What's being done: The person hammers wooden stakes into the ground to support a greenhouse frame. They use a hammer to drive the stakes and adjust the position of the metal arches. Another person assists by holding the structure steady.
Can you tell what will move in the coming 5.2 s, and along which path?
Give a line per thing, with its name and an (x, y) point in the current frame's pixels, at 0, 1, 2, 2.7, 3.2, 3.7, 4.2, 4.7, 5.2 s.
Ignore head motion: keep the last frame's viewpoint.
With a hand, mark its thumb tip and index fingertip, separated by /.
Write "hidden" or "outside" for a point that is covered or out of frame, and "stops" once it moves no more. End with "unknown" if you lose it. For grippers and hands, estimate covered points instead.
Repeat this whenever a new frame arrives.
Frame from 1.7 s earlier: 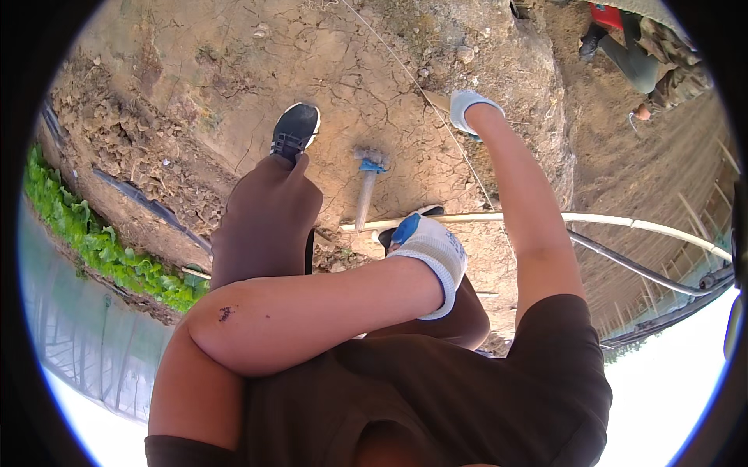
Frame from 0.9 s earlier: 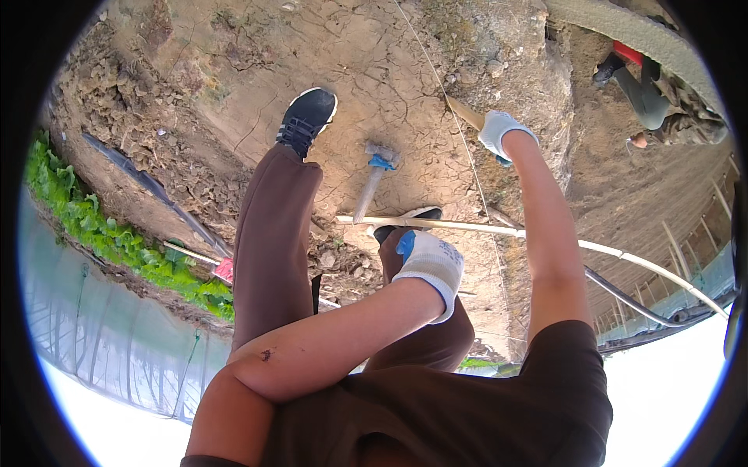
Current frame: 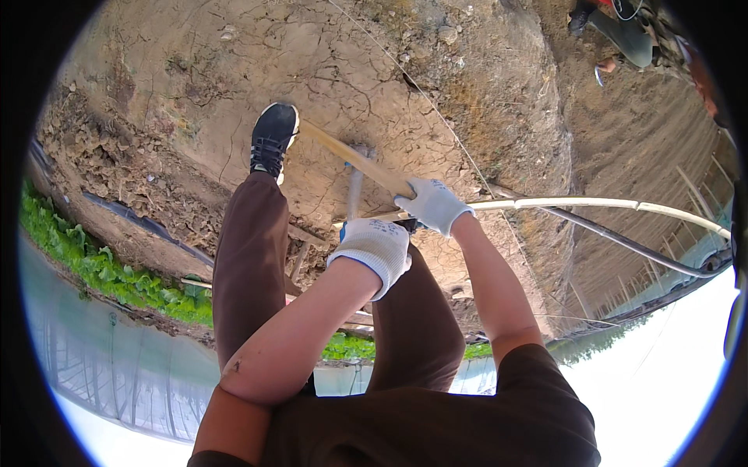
long curved bamboo strip: (532, 203) (512, 206) (649, 238) (695, 314) (594, 447) (561, 388) (573, 303) (550, 253) (553, 239)
short flat wooden stake: (360, 162) (327, 121) stops
left hand: (409, 260)/(385, 252) (382, 238)/(353, 231) (376, 280)/(358, 270) (451, 365)/(464, 320) (562, 425)/(563, 406) (474, 252)/(406, 247) (424, 108)/(418, 90) (383, 77)/(390, 70) (405, 98)/(402, 114)
right hand: (398, 200)/(407, 198) (532, 185)/(547, 161) (563, 236)/(562, 236) (600, 361)/(572, 364) outside/(652, 419) (595, 421)/(599, 416) (589, 386)/(587, 388) (586, 358)/(592, 359) (597, 327)/(606, 328)

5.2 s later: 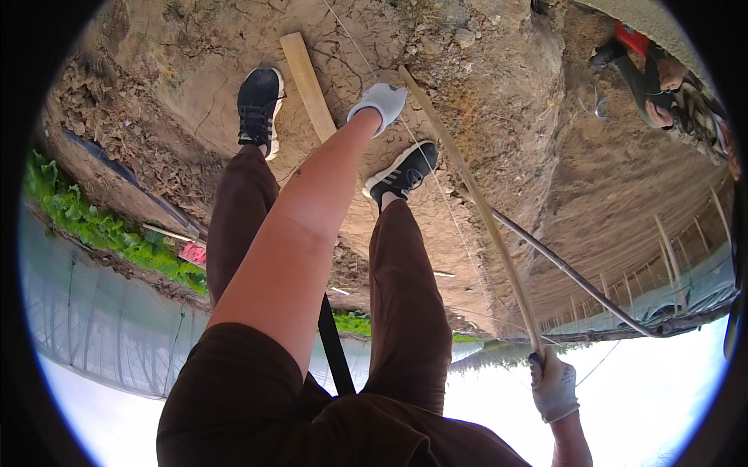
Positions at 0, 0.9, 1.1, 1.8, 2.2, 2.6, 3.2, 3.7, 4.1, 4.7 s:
long curved bamboo strip: (510, 269) (525, 239) (525, 236) (533, 225) (524, 235) (587, 324) hidden hidden hidden hidden
left hand: (403, 88)/(395, 103) (439, 86)/(430, 106) (447, 89)/(432, 105) (457, 129)/(453, 122) (468, 134)/(464, 134) (304, 127)/(324, 138) unknown
right hand: (531, 360)/(539, 362) (563, 353)/(570, 352) (562, 342)/(569, 342) (546, 242)/(526, 227) (537, 268)/(526, 248) (529, 227)/(525, 207) unknown

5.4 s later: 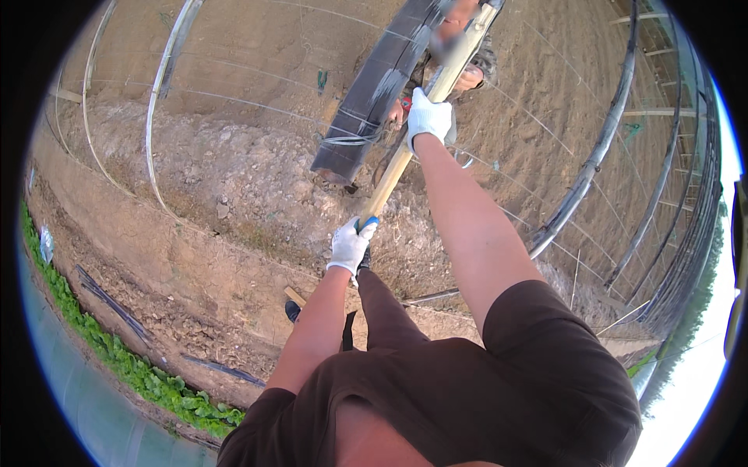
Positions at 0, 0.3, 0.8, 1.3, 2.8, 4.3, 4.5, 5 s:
long curved bamboo strip: (386, 187) (386, 182) (390, 185) (417, 207) (390, 246) (393, 258) (392, 257) (381, 262)
left hand: (372, 223)/(367, 226) (377, 223)/(370, 224) (373, 225)/(368, 224) (393, 238)/(384, 237) (384, 271)/(374, 269) (387, 273)/(380, 272) (382, 275)/(381, 275) (368, 290)/(367, 290)
right hand: (417, 88)/(428, 102) (419, 90)/(433, 102) (420, 89)/(429, 102) (459, 115)/(457, 129) (444, 139)/(479, 125) (494, 100)/(518, 92) (487, 100)/(510, 94) (448, 105)/(468, 98)

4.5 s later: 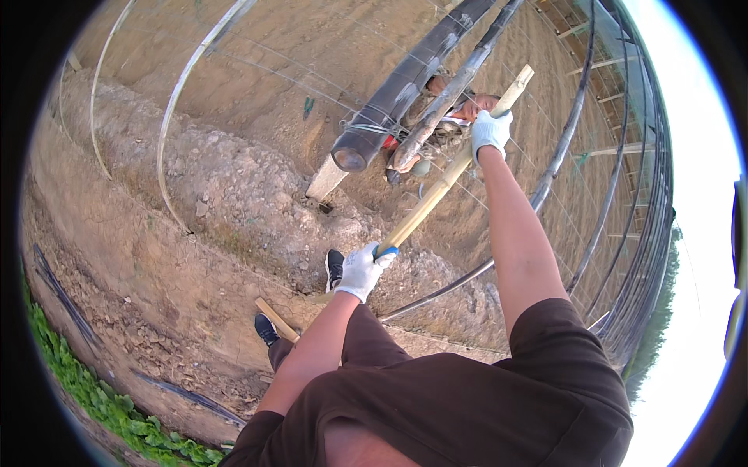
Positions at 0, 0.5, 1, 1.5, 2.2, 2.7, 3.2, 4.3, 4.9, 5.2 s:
long curved bamboo strip: (413, 219) (398, 230) (387, 233) (402, 218) (403, 179) (400, 173) (396, 173) (491, 123) stops
left hand: (390, 253)/(386, 256) (377, 266)/(374, 269) (364, 276)/(366, 278) (379, 253)/(378, 257) (382, 210)/(386, 212) (383, 207)/(383, 213) (375, 214)/(378, 218) (556, 39)/(543, 47) (561, 33)/(544, 51) (560, 33)/(556, 48)
right hand: (485, 109)/(499, 108) (450, 117)/(463, 115) (433, 125)/(449, 119) (456, 112)/(469, 109) (445, 92)/(453, 102) (433, 97)/(450, 108) (435, 93)/(448, 108) (443, 118)/(435, 112) (447, 118)/(442, 119) (444, 116)/(439, 113)

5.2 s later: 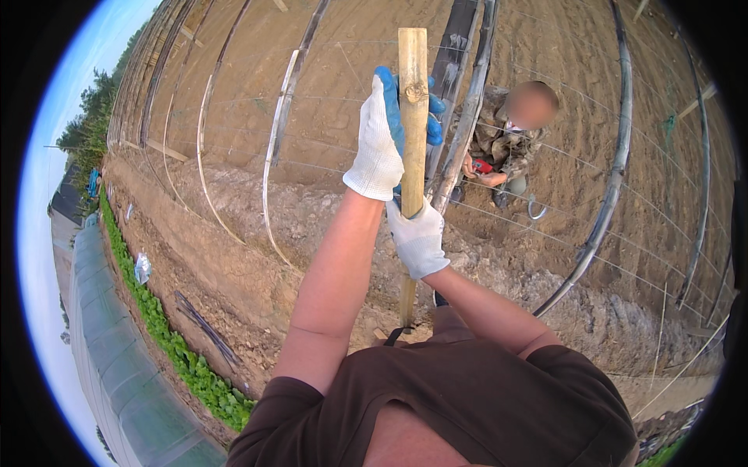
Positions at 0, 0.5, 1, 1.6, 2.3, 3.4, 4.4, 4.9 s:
long curved bamboo strip: (411, 198) (411, 198) (434, 179) (454, 217) (450, 231) (456, 213) (460, 238) (466, 229)
left hand: (402, 76)/(427, 85) (433, 100)/(430, 89) (381, 99)/(401, 101) (449, 252)/(448, 256) (448, 244)/(444, 245) (447, 229)/(440, 218) (457, 221)/(447, 215) (457, 219)/(448, 213)
right hand: (389, 201)/(394, 193) (389, 199)/(394, 189) (416, 168)/(422, 165) (464, 134)/(487, 128) (465, 125)/(484, 132) (461, 132)/(486, 128) (474, 120)/(487, 125) (480, 115)/(487, 119)

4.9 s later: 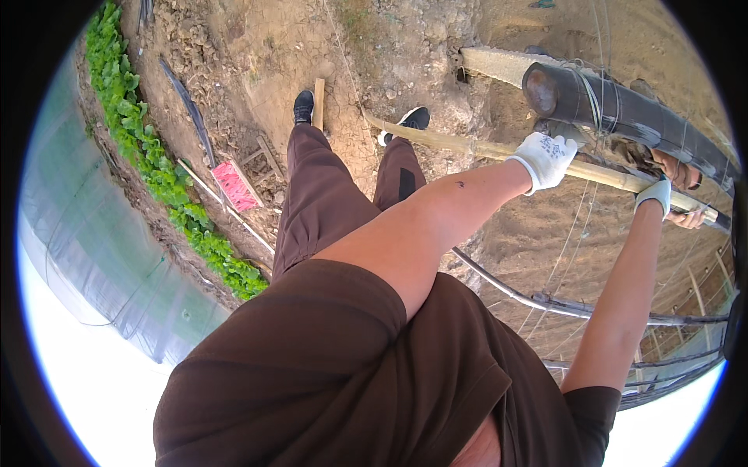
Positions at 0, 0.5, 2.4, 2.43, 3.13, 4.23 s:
long curved bamboo strip: (538, 159) (521, 158) (508, 159) (513, 162) (576, 160) (579, 156)
left hand: (560, 167)/(564, 149) (500, 153)/(492, 141) (484, 179)/(490, 123) (491, 183)/(501, 127) (548, 161)/(557, 134) (548, 157)/(556, 131)
right hand: (664, 174)/(656, 175) (673, 184)/(665, 187) (666, 182)/(663, 192) (665, 182)/(664, 197) (652, 171)/(653, 192) (655, 166)/(650, 185)

